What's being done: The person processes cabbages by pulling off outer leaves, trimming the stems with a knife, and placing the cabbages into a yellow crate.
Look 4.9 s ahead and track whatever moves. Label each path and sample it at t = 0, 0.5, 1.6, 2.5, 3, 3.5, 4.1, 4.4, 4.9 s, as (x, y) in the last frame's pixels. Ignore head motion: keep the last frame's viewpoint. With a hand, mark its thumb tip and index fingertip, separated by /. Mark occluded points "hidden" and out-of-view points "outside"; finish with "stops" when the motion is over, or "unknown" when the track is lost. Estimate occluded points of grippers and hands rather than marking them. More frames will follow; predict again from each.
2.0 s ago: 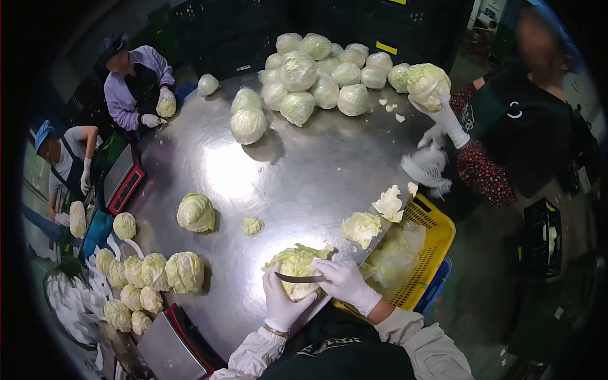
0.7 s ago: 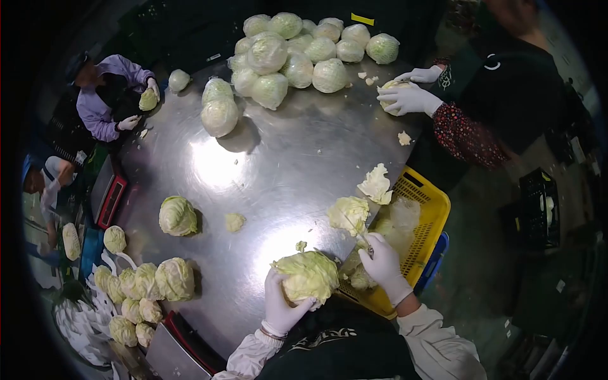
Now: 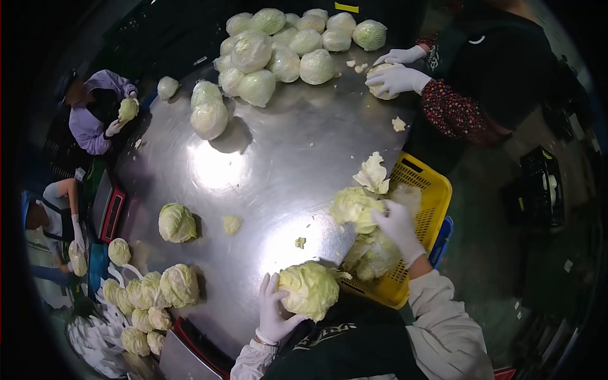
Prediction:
curved knife with wooden handle: (349, 243) (338, 246) (332, 248) hidden hidden (336, 279) (330, 272) (323, 255) (319, 264)
large pale green cabbage: (308, 289) (316, 289) (326, 272) (317, 274) (315, 285) (308, 278) (301, 276) (300, 277) (307, 273)
left hand: (311, 315)/(287, 292) (318, 314)/(296, 288) (330, 295)/(318, 258) (277, 265)/(300, 251) (283, 272)/(309, 262) (285, 282)/(289, 262) (301, 288)/(285, 266) (292, 282)/(280, 263) (304, 279)/(298, 261)
right hand: (374, 213)/(380, 200) (341, 272)/(338, 263) (332, 280)/(331, 263) (337, 289)/(340, 253) (359, 259)/(362, 257) (328, 289)/(328, 282) (317, 289)/(321, 287) (314, 280)/(319, 266) (324, 276)/(322, 257)

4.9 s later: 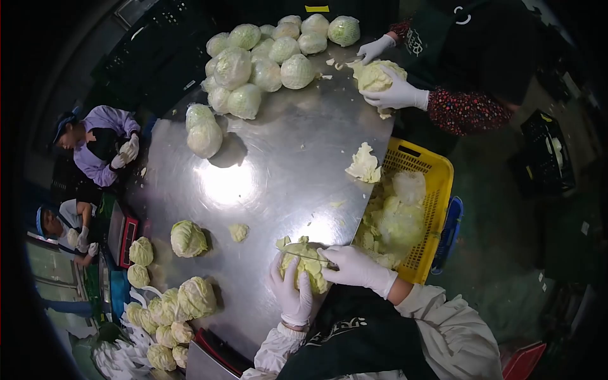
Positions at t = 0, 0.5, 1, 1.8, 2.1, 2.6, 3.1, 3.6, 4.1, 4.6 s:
curved knife with wooden handle: (318, 258) (346, 225) (326, 258) (338, 279) (330, 281) (313, 291) (297, 301) (297, 286) stops
large pale green cabbage: (304, 267) (298, 267) (295, 270) (265, 279) (193, 301) (147, 339) (146, 321) stops
green veined cabbage: (188, 238) (188, 238) (188, 238) (188, 238) (188, 238) (188, 238) (188, 238) (188, 238) (163, 247) (152, 277)
left hand: (305, 274)/(297, 258) (289, 268)/(285, 256) (324, 292)/(283, 266) (225, 289)/(250, 267) (165, 321)/(173, 298) (137, 338)/(143, 353) (139, 319)/(131, 332) (176, 255)/(149, 233) (167, 253)/(148, 241) (157, 272)/(140, 266)
right hand: (324, 270)/(321, 251) (345, 246)/(337, 244) (326, 263)/(325, 240) (343, 303)/(337, 298) (336, 301)/(332, 296) (318, 305)/(315, 299) (295, 307)/(295, 298) (305, 301)/(308, 291) (316, 299)/(317, 291) (306, 301)/(308, 291)

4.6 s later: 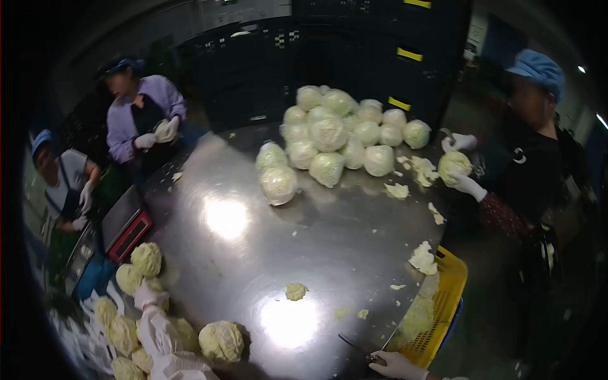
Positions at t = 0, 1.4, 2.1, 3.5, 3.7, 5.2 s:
curved knife with wooden handle: (364, 352) hidden (442, 324) hidden hidden hidden
ragged pale cabbage leaf: (423, 257) (439, 263) hidden hidden hidden hidden
left hand: (169, 294)/(146, 276) (457, 277)/(456, 262) (421, 348)/(409, 327) (401, 291)/(394, 274) (327, 283)/(300, 270) (292, 188)/(267, 171)
right hand: (374, 364)/(373, 355) (467, 346)/(467, 341) (440, 336)/(437, 329) (441, 344)/(441, 338) (443, 249)/(435, 247) (390, 176)/(384, 179)

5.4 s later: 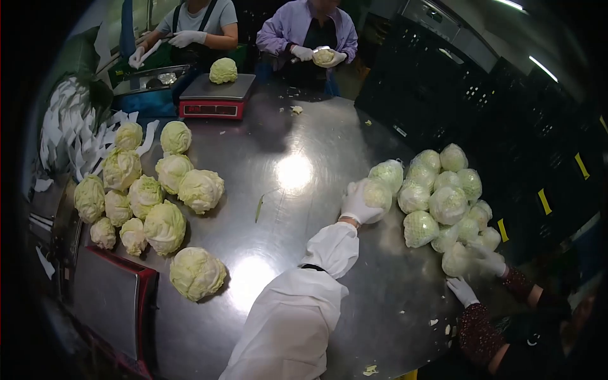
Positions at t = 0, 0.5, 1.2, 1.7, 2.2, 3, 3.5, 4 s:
plastic-wrapped cabbage: (372, 198) (337, 203) stops
pale yellowish cabbage: (200, 190) (200, 190) (229, 214) (326, 377) outside outside outside outside
left hand: (380, 209)/(370, 181) (269, 186)/(246, 151) (233, 238)/(223, 174) outside/(362, 365) outside/(352, 377) outside outside outside
right hand: (453, 287)/(449, 283) (436, 359)/(435, 352) (444, 341)/(448, 329) outside outside outside outside outside

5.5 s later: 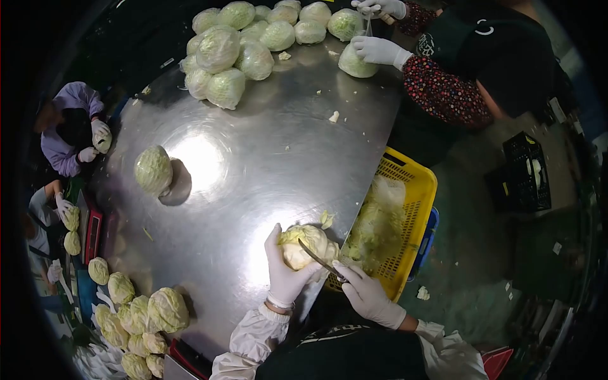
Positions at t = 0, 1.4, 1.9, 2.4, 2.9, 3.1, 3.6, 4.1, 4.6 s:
curved knife with wooden handle: (325, 264) (349, 274) (337, 246) (316, 280) (298, 307) (339, 255) (275, 329) (263, 309) (304, 270)
pale yellowish cabbage: (307, 250) (308, 265) (325, 265) (278, 295) (262, 302) (251, 313) (250, 321) (258, 320) (138, 360)
left hand: (323, 265)/(280, 227) (314, 282)/(287, 247) (336, 283)/(314, 250) (288, 320)/(259, 291) (270, 318)/(241, 294) (229, 330)/(236, 304) (232, 332)/(240, 309) (244, 337)/(235, 312) (135, 369)/(130, 360)
right hand: (346, 285)/(338, 262) (350, 280)/(353, 242) (353, 264)/(350, 245) (384, 243)/(397, 220) (291, 314)/(291, 301) (326, 276)/(330, 267) (267, 333)/(263, 320) (273, 338)/(274, 328) (304, 285)/(305, 282)

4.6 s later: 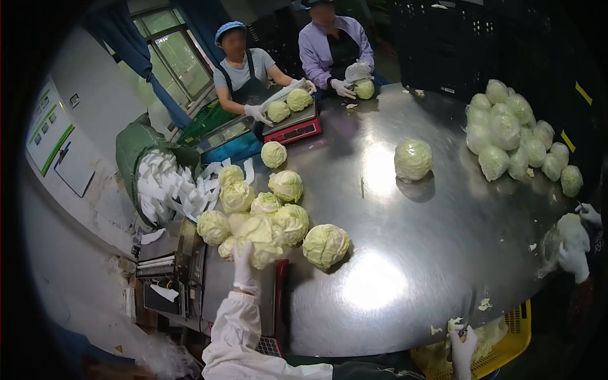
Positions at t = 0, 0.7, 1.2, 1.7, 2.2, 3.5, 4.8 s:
curved knife with wooden handle: (465, 321) (440, 334) (447, 344) (460, 376) (480, 349) (454, 348) (458, 341)
pale yellowish cabbage: (258, 240) (243, 218) (251, 221) stops
round light green cabbage: (570, 233) (570, 233) (570, 233) (481, 187) (470, 289) (447, 334) (432, 330)
left hand: (251, 242)/(249, 231) (246, 213)/(220, 203) (455, 229)/(451, 187) (499, 200)/(486, 171) (474, 309)/(485, 266) (444, 356)/(467, 320) (448, 344)/(449, 311)
right hand: (454, 330)/(456, 328) (435, 337)/(440, 331) (441, 362)/(449, 356) outside (471, 361)/(479, 355) (449, 358)/(453, 357) (457, 354)/(472, 337)

